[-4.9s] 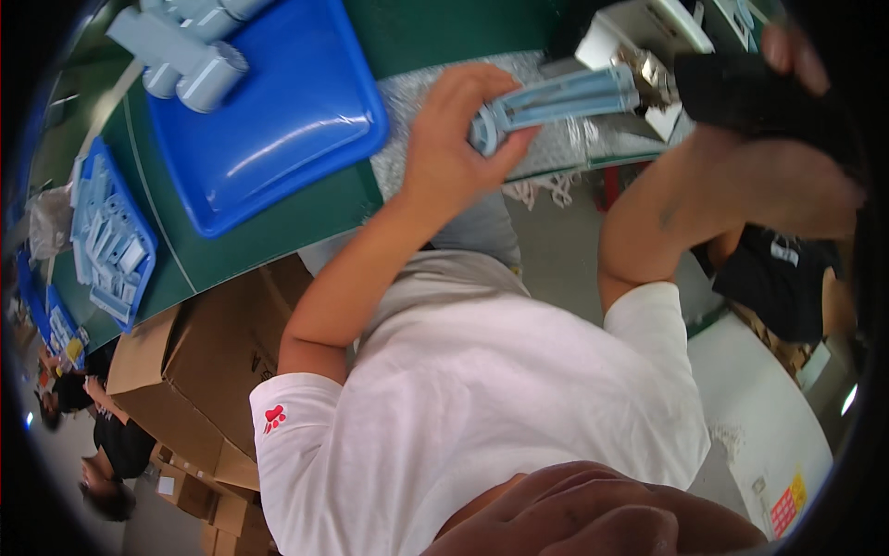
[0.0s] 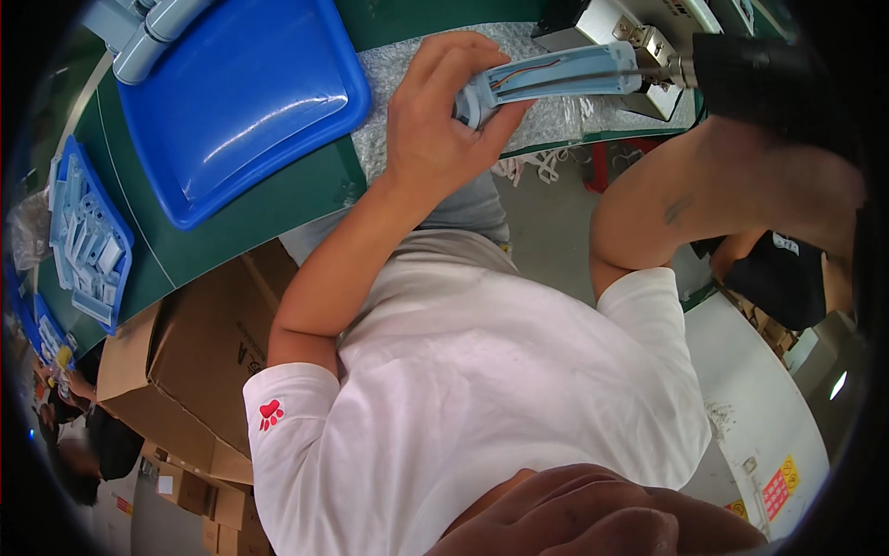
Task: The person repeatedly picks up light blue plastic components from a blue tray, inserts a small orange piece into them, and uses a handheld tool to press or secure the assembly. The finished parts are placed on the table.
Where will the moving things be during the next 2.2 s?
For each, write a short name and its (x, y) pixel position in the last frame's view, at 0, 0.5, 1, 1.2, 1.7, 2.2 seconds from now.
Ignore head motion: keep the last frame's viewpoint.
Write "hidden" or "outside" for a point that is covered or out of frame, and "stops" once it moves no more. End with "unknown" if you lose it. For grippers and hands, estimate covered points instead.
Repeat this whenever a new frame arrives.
black electric screwdriver: (761, 81) (779, 107) (793, 131) (795, 114) (759, 75) hidden
light blue plastic housing: (547, 79) (521, 55) (529, 62) (539, 66) (547, 72) (534, 53)

